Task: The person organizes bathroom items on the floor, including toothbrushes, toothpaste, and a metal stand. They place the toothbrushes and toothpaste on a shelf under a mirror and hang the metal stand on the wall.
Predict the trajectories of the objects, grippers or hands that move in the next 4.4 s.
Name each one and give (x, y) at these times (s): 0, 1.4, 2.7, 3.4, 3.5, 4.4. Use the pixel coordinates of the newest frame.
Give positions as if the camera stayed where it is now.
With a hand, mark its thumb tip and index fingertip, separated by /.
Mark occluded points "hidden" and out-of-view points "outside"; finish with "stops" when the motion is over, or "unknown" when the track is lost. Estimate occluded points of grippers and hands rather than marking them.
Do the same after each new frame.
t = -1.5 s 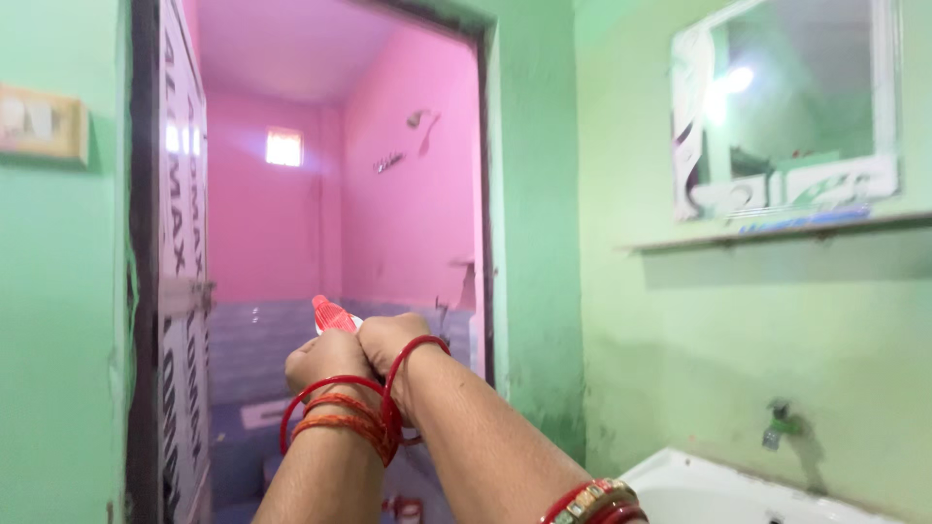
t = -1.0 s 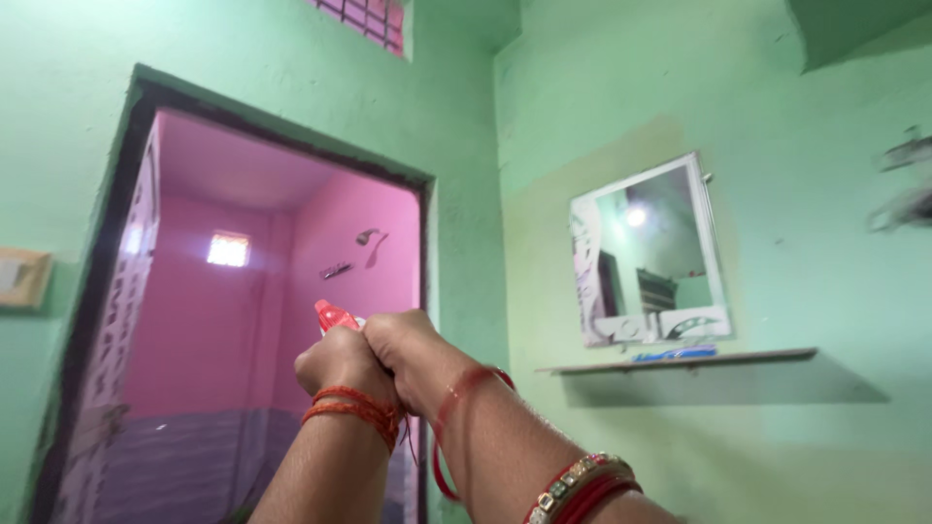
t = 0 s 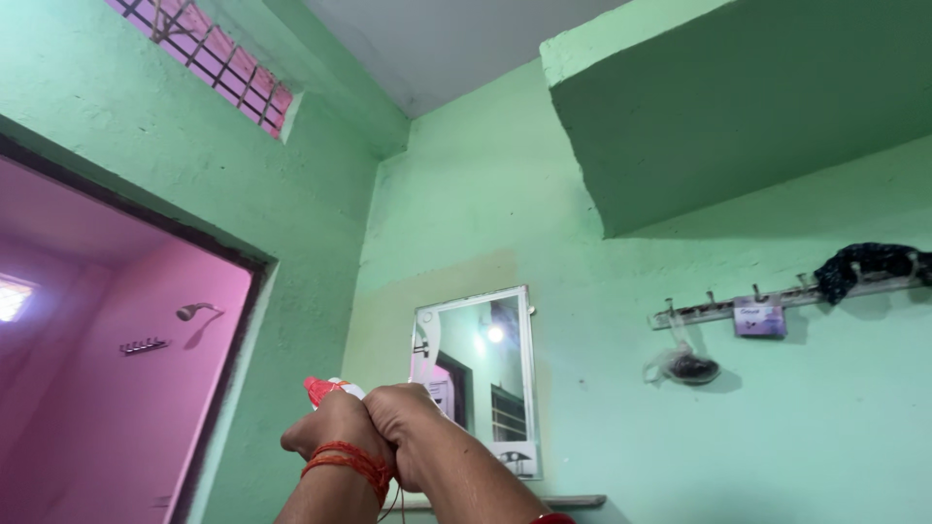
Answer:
red and white toothpaste tubes: (335, 390) (447, 448) (482, 515) (507, 477) (507, 476) (534, 472)
left hand: (343, 402)/(316, 429) (429, 449)/(407, 475) (474, 498)/(452, 523) (506, 462)/(474, 480) (510, 461)/(477, 474) (528, 461)/(533, 459)
right hand: (360, 416)/(351, 418) (459, 457)/(472, 443) (505, 512)/(511, 508) (540, 472)/(550, 460) (543, 470)/(553, 457) (551, 481)/(547, 466)

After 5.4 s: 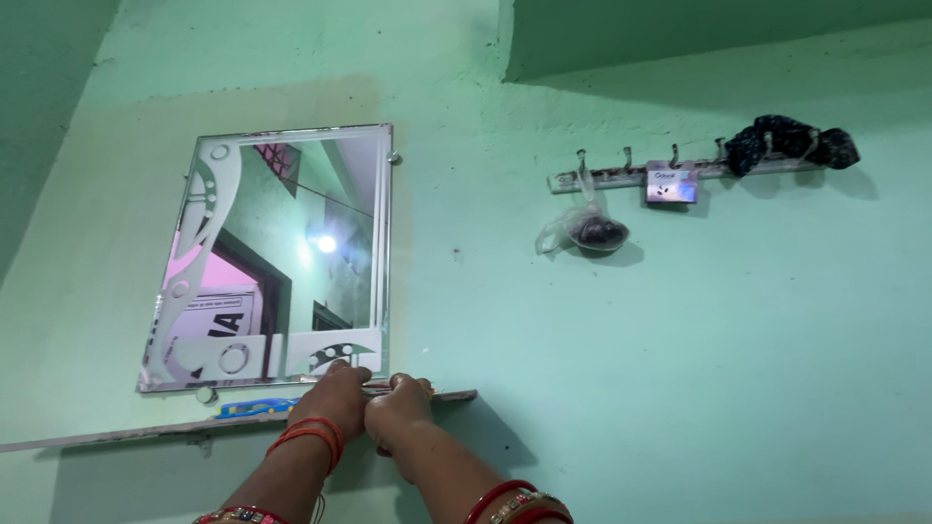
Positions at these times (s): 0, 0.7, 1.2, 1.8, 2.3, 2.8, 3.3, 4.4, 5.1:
red and white toothpaste tubes: (379, 387) (400, 401) (386, 399) (406, 350) stops
left hand: (362, 406)/(369, 375) (387, 417)/(402, 401) (373, 408)/(390, 381) (300, 391)/(314, 378) (251, 392)/(272, 368) (214, 393)/(244, 361) (162, 396)/(188, 364) unknown
right hand: (379, 408)/(392, 384) (405, 403)/(419, 388) (396, 407)/(398, 374) (323, 387)/(326, 377) (276, 391)/(280, 375) (251, 387)/(252, 372) (196, 386)/(201, 377) unknown

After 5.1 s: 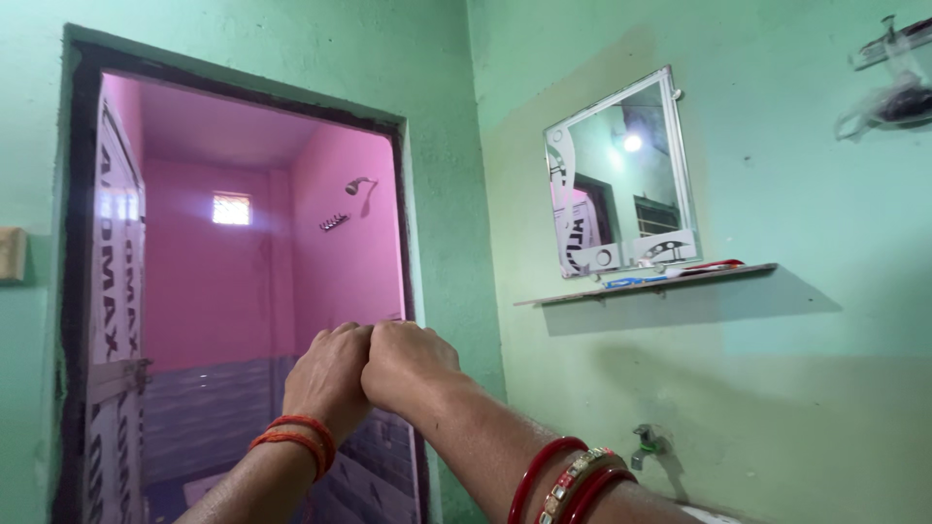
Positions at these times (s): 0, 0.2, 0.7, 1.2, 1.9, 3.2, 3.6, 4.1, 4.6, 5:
left hand: (372, 364)/(376, 354) (358, 354)/(361, 339) (331, 355)/(340, 335) (294, 374)/(299, 349) (288, 401)/(285, 366) (274, 484)/(277, 460) outside outside outside outside
right hand: (386, 365)/(389, 356) (372, 353)/(372, 346) (353, 353)/(351, 345) (310, 369)/(309, 362) (289, 393)/(294, 379) (285, 486)/(289, 465) outside outside outside outside

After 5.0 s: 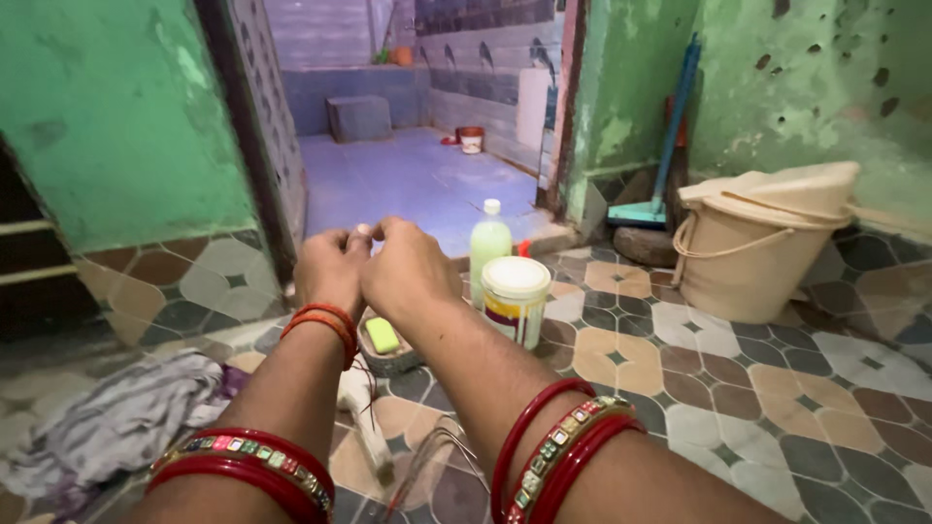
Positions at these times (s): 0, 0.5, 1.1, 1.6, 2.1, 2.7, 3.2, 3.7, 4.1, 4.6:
bunch of U-shaped metal tongue cleaners: (430, 458) (430, 458) (430, 458) (471, 439) (474, 440) (477, 439) (464, 446) (460, 430) (467, 419) (454, 398)
left hand: (363, 228)/(362, 249) (415, 332)/(416, 350) (438, 411)/(455, 428) (445, 407)/(447, 420) (437, 404)/(453, 430) (434, 412)/(452, 437) (445, 420)/(462, 434) (470, 431)/(480, 432) (450, 387)/(458, 396) (433, 355)/(444, 354)
right hand: (362, 240)/(378, 234) (419, 356)/(427, 343) (453, 460)/(462, 438) (464, 468)/(479, 450) (465, 473)/(478, 453) (480, 466)/(474, 453) (464, 482)/(452, 463) (460, 463)/(457, 441) (462, 432)/(454, 407) (455, 416)/(449, 384)

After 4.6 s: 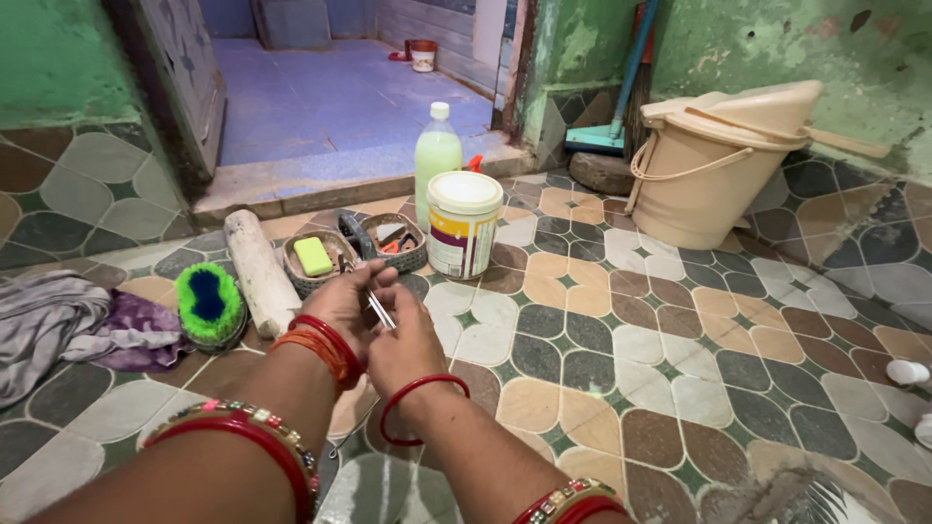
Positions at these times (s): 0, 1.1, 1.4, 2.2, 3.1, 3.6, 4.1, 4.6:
bunch of U-shaped metal tongue cleaners: (377, 307) (402, 408) (399, 409) (432, 361) (454, 277) (384, 234) (397, 223) (371, 237)
left hand: (366, 264)/(379, 264) (395, 457)/(393, 409) (385, 460)/(380, 404) (383, 414)/(385, 402) (403, 316)/(408, 314) (368, 295)/(370, 293) (368, 245)/(383, 261) (359, 228)/(376, 234)
right hand: (389, 331)/(383, 296) (400, 451)/(408, 446) (395, 455)/(410, 445) (430, 395)/(427, 394) (437, 291)/(429, 289) (380, 259)/(367, 262) (392, 247)/(389, 253) (361, 260)/(354, 249)

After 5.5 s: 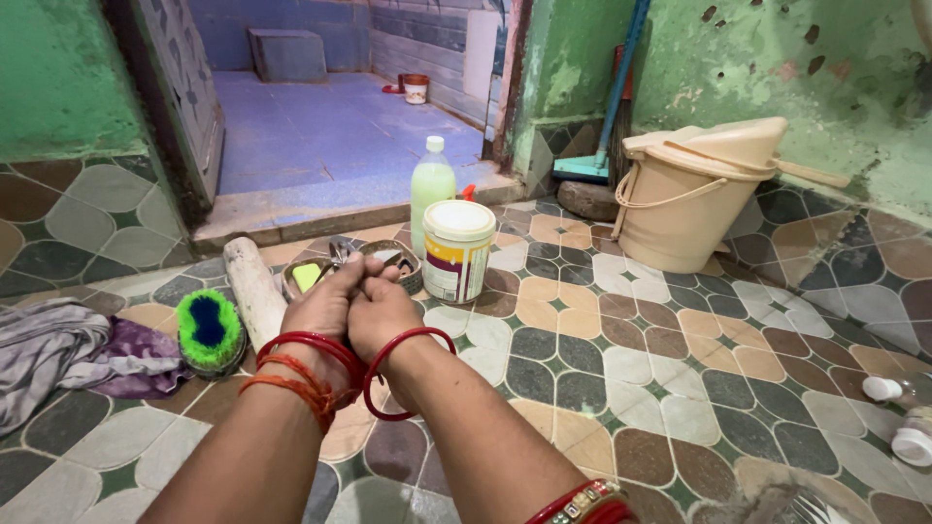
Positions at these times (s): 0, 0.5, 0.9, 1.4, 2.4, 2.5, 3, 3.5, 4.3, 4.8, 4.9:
bunch of U-shaped metal tongue cleaners: (347, 265) (312, 290) (310, 286) (310, 298) (358, 310) (365, 316) (367, 338) (356, 350) (346, 313) (326, 266) (325, 264)
left hand: (348, 254)/(372, 268) (290, 263)/(332, 267) (301, 254)/(325, 255) (288, 252)/(310, 265) (343, 264)/(379, 294) (349, 268)/(382, 310) (340, 277)/(365, 317) (326, 281)/(331, 297) (326, 245)/(352, 261) (293, 244)/(333, 254) (296, 247)/(327, 258)
right hand: (350, 290)/(339, 295) (321, 308)/(315, 325) (317, 297)/(317, 332) (312, 306)/(341, 324) (361, 276)/(355, 297) (366, 275)/(360, 290) (371, 274)/(370, 288) (343, 303)/(333, 321) (324, 304)/(326, 315) (333, 281)/(326, 297) (336, 282)/(329, 303)

